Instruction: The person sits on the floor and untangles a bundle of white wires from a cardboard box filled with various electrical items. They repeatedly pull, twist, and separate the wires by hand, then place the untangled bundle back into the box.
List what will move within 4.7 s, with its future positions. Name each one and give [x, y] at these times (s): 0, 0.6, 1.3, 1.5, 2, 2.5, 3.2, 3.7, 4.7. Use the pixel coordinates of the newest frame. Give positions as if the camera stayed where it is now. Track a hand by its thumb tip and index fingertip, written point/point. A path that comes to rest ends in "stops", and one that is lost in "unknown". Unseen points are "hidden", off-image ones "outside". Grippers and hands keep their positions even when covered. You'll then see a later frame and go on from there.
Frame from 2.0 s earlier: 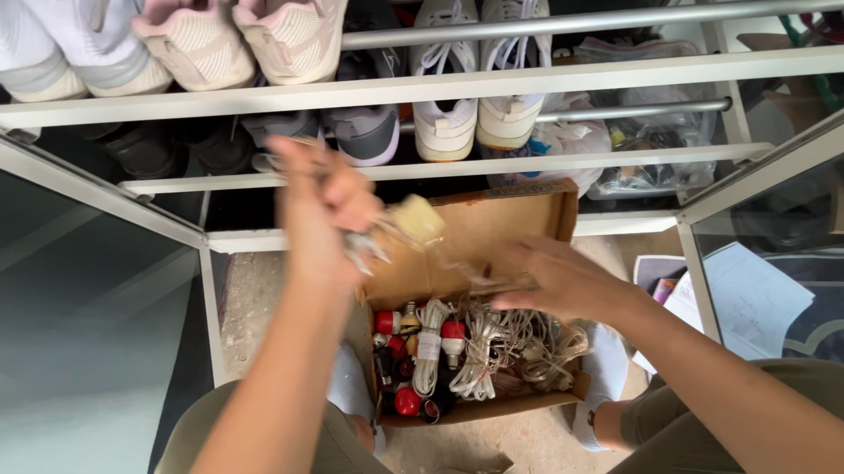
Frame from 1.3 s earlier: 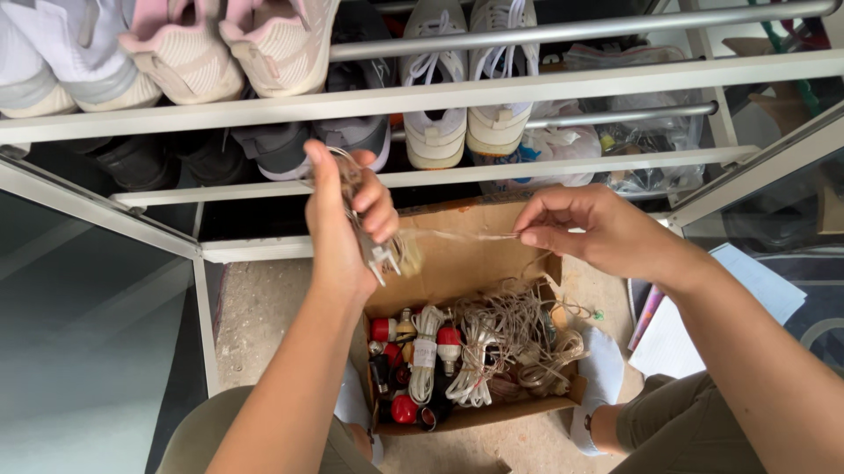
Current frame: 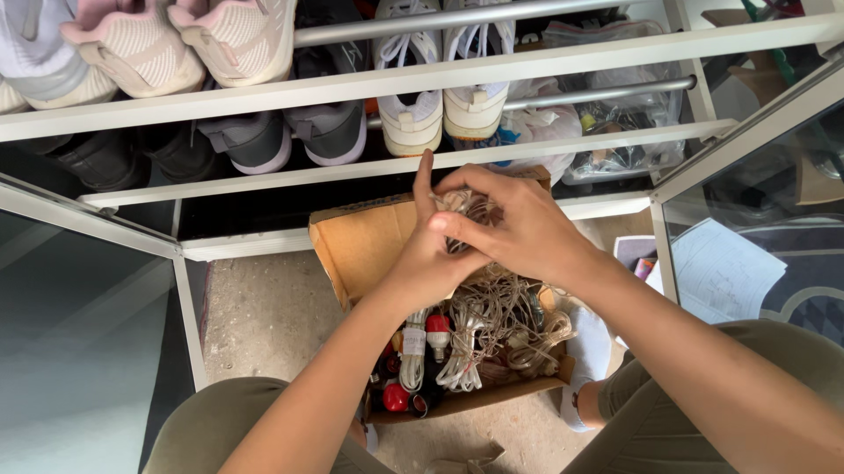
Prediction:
white string-light wire bundle with plug: [462, 217] [479, 226] [338, 191] [316, 188] [439, 215] [455, 214] [456, 211] [456, 210] [428, 206]
left hand: [509, 252]/[432, 154] [492, 237]/[491, 249] [318, 168]/[336, 175] [290, 161]/[308, 165] [443, 202]/[457, 203] [462, 210]/[471, 208] [459, 205]/[476, 203] [455, 202]/[466, 197] [450, 205]/[453, 220]
right hand: [445, 217]/[446, 198] [453, 206]/[472, 216] [468, 219]/[465, 226] [463, 248]/[453, 242] [452, 242]/[459, 234] [493, 226]/[468, 202] [484, 202]/[481, 177] [480, 194]/[485, 195] [494, 218]/[491, 220]

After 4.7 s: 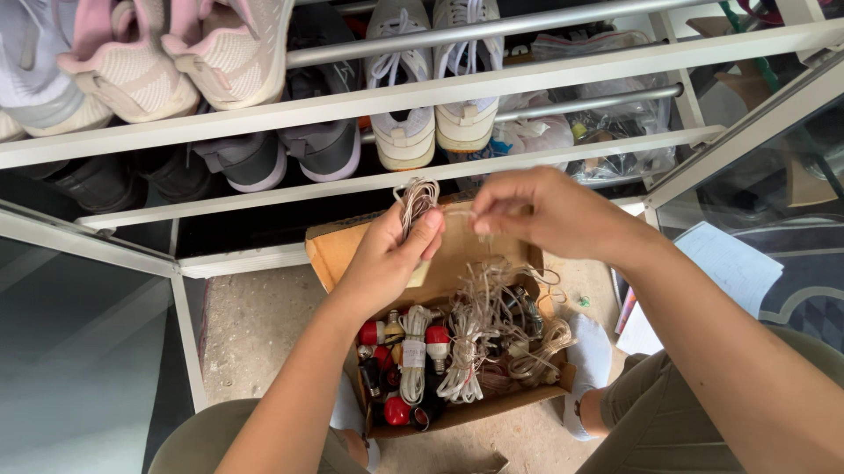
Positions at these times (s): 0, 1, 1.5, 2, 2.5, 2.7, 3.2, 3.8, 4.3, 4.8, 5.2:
white string-light wire bundle with plug: [417, 217] [412, 217] [283, 198] [299, 201] [412, 235] [426, 235] [441, 242] [435, 235] [432, 229] [423, 228] [329, 208]
left hand: [438, 215]/[442, 230] [420, 192]/[434, 216] [248, 157]/[285, 173] [268, 159]/[304, 177] [423, 194]/[440, 228] [440, 211]/[444, 240] [465, 230]/[466, 262] [453, 226]/[459, 245] [451, 216]/[459, 212] [418, 201]/[436, 231] [285, 170]/[327, 200]
right hand: [482, 227]/[480, 229] [474, 187]/[447, 179] [468, 271]/[467, 262] [435, 302]/[432, 320] [452, 254]/[446, 258] [466, 230]/[473, 224] [473, 213]/[473, 194] [477, 200]/[471, 194] [464, 203]/[453, 198] [457, 187]/[447, 177] [414, 309]/[406, 268]

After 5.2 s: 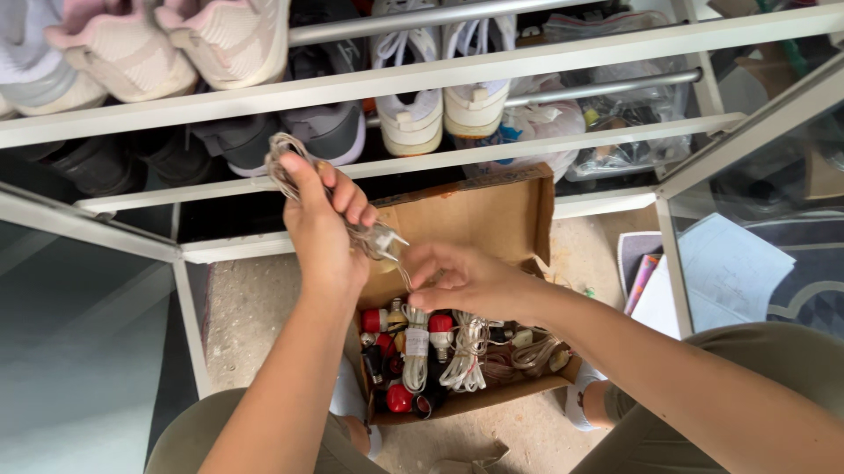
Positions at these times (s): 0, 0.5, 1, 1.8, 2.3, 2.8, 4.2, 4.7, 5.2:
white string-light wire bundle with plug: [330, 198] [259, 185] [440, 241] [446, 239] [444, 244] [398, 232] [441, 227] [389, 225] [238, 196]
left hand: [285, 158]/[328, 189] [219, 132]/[265, 169] [445, 212]/[456, 251] [456, 219]/[463, 261] [457, 213]/[464, 245] [379, 180]/[404, 207] [470, 228]/[452, 225] [376, 169]/[399, 207] [168, 145]/[231, 169]
right hand: [416, 301]/[408, 259] [447, 260]/[439, 269] [471, 219]/[468, 211] [468, 208]/[466, 193] [465, 203]/[465, 186] [428, 247]/[427, 216] [467, 209]/[467, 205] [434, 278]/[430, 271] [465, 272]/[470, 272]

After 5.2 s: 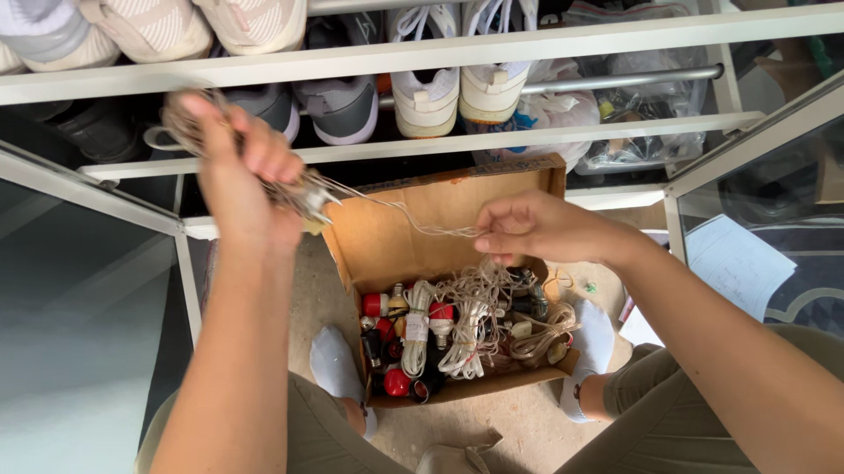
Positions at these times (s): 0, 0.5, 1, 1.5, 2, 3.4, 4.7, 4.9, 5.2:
white string-light wire bundle with plug: [251, 161] [399, 205] [449, 221] [437, 212] [444, 206] [303, 180] [435, 204] [412, 193] [443, 201]
left hand: [180, 101]/[244, 132] [401, 153]/[418, 200] [454, 177]/[470, 222] [469, 187]/[475, 219] [480, 200]/[481, 206] [242, 107]/[285, 134] [469, 186]/[464, 221] [449, 178]/[447, 201] [484, 211]/[484, 199]
right hand: [478, 253]/[482, 254] [475, 271]/[470, 267] [484, 186]/[487, 185] [495, 197]/[483, 182] [496, 195]/[487, 189] [467, 237]/[464, 251] [491, 200]/[489, 193] [492, 188]/[486, 180] [485, 178]/[491, 164]

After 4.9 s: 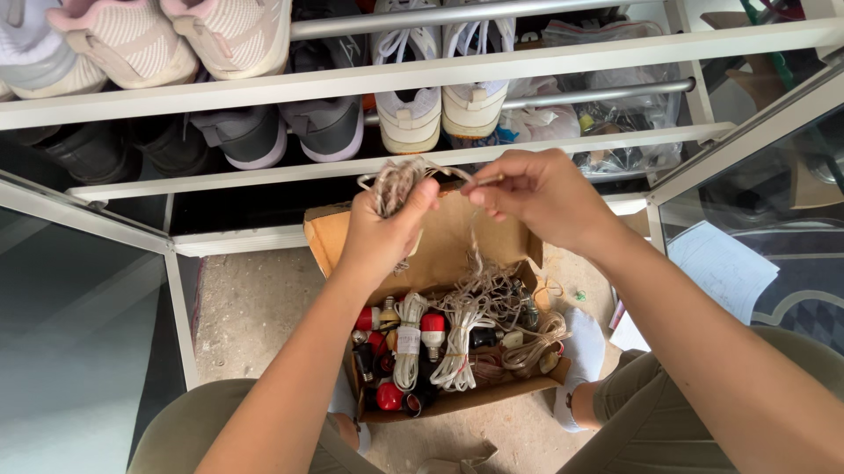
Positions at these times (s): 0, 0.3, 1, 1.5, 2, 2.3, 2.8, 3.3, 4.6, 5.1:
white string-light wire bundle with plug: [398, 204] [428, 211] [318, 195] [406, 210] [436, 215] [430, 214] [429, 215] [378, 214] [424, 221] [433, 214]
left hand: [434, 188]/[433, 211] [467, 220]/[468, 208] [270, 136]/[310, 170] [440, 194]/[432, 220] [475, 214]/[466, 201] [478, 219]/[454, 201] [469, 215]/[456, 222] [375, 154]/[386, 177] [463, 204]/[461, 232] [476, 220]/[464, 210]
right hand: [474, 197]/[469, 190] [467, 188]/[473, 174] [440, 252]/[440, 267] [456, 207]/[445, 201] [463, 185]/[467, 174] [462, 190]/[451, 169] [450, 191]/[446, 182] [450, 208]/[438, 200] [469, 192]/[471, 189] [460, 197]/[463, 196]

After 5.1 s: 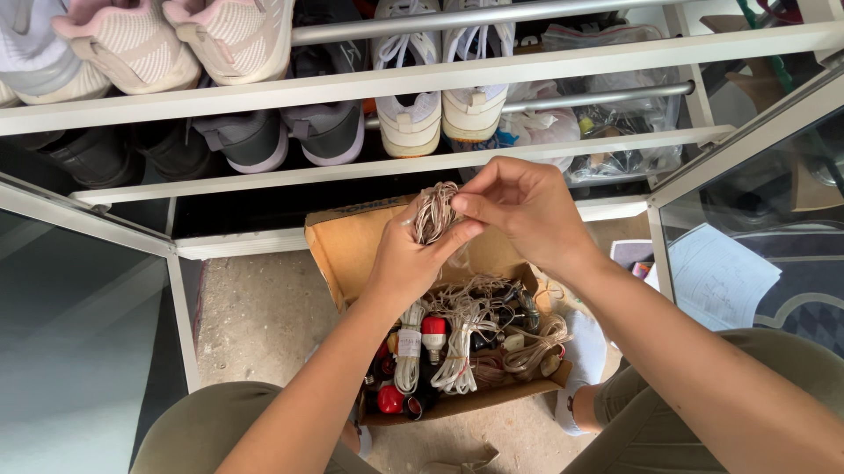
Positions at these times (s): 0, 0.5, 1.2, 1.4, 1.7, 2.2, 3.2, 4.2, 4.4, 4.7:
white string-light wire bundle with plug: [434, 220] [371, 211] [413, 224] [431, 233] [414, 226] [440, 225] [277, 196] [327, 207] [390, 221] [421, 234]
left hand: [477, 226]/[465, 216] [362, 154]/[381, 187] [439, 192]/[446, 223] [477, 225]/[470, 251] [451, 209]/[454, 238] [472, 222]/[471, 205] [234, 137]/[274, 166] [334, 147]/[351, 184] [413, 175]/[422, 207] [427, 184]/[443, 238]
right hand: [461, 203]/[464, 202] [425, 266]/[421, 240] [452, 224]/[455, 212] [460, 222]/[471, 203] [475, 228]/[474, 219] [464, 195]/[465, 193] [489, 188]/[473, 201] [446, 231]/[443, 231] [445, 250]/[441, 244] [445, 232]/[447, 210]

